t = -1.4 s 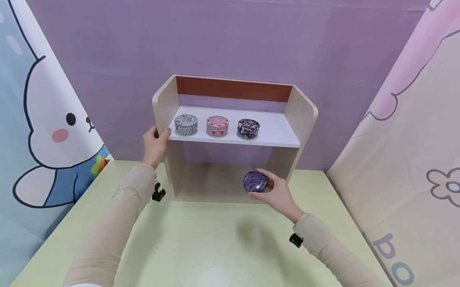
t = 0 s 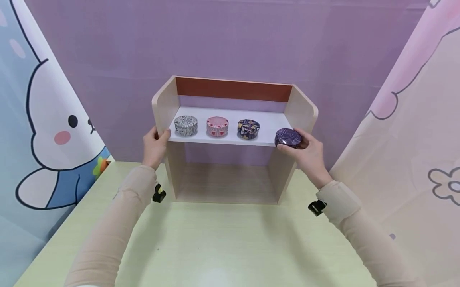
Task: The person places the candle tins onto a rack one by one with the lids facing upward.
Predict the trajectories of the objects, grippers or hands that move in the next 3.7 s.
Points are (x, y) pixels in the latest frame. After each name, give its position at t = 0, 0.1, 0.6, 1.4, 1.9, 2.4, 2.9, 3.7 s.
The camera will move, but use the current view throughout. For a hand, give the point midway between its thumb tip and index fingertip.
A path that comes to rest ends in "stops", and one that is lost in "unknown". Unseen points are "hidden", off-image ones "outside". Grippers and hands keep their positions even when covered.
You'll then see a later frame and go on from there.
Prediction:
purple candle tin: (288, 139) (289, 135) (287, 129) (281, 129) stops
right hand: (285, 136) (286, 133) (285, 125) (278, 124) (279, 126) (278, 127) (280, 127) (285, 133)

